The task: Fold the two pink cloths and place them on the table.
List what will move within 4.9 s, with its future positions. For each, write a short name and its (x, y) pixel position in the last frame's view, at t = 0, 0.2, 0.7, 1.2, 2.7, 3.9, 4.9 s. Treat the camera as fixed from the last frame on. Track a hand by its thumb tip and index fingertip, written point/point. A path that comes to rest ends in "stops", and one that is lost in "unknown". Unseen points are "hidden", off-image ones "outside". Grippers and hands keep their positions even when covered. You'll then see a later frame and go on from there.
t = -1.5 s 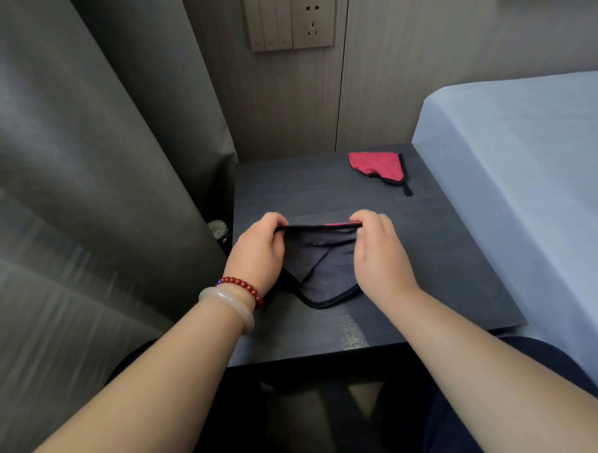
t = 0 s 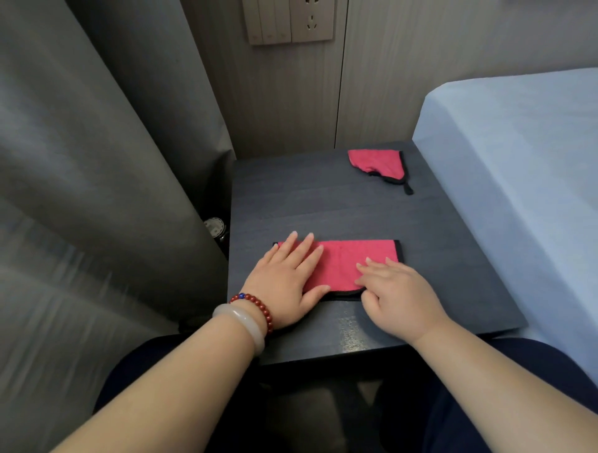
pink cloth with black trim: (336, 266) (335, 267) (335, 268) (340, 267) (327, 273) (325, 299) (274, 181)
left hand: (326, 284)/(322, 250) (326, 264)/(320, 232) (325, 270)/(306, 232) (331, 277)/(322, 238) (318, 225)/(328, 226) (318, 286)/(316, 249) (287, 182)/(276, 163)
right hand: (368, 290)/(358, 288) (345, 266)/(343, 244) (347, 257)/(361, 224) (363, 237)/(376, 209) (365, 245)/(358, 237) (335, 289)/(352, 251) (325, 223)/(338, 196)

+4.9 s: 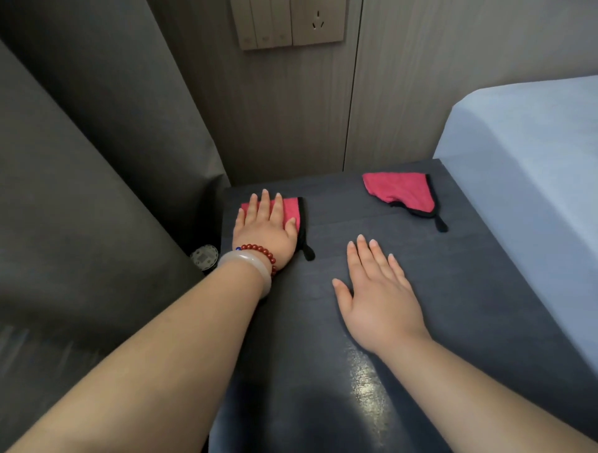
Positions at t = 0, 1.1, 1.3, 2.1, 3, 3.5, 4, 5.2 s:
pink cloth with black trim: (274, 218) (263, 207) stops
pink cloth with black trim: (404, 190) (397, 185) (374, 201) (355, 253) (359, 261) (350, 254) (352, 245) (326, 196)
left hand: (289, 217)/(276, 192) (322, 226)/(306, 198) (306, 220)/(293, 191) (321, 244)/(326, 240) (313, 233)/(322, 215) (342, 271)/(335, 235) (351, 256)/(337, 223) (308, 208)/(295, 183)
right hand: (340, 278)/(354, 238) (389, 192)/(393, 189) (377, 205)/(382, 210) (371, 221)/(363, 213) (402, 225)/(382, 204) (361, 261)/(366, 228) (361, 251)/(361, 220) (318, 207)/(321, 184)

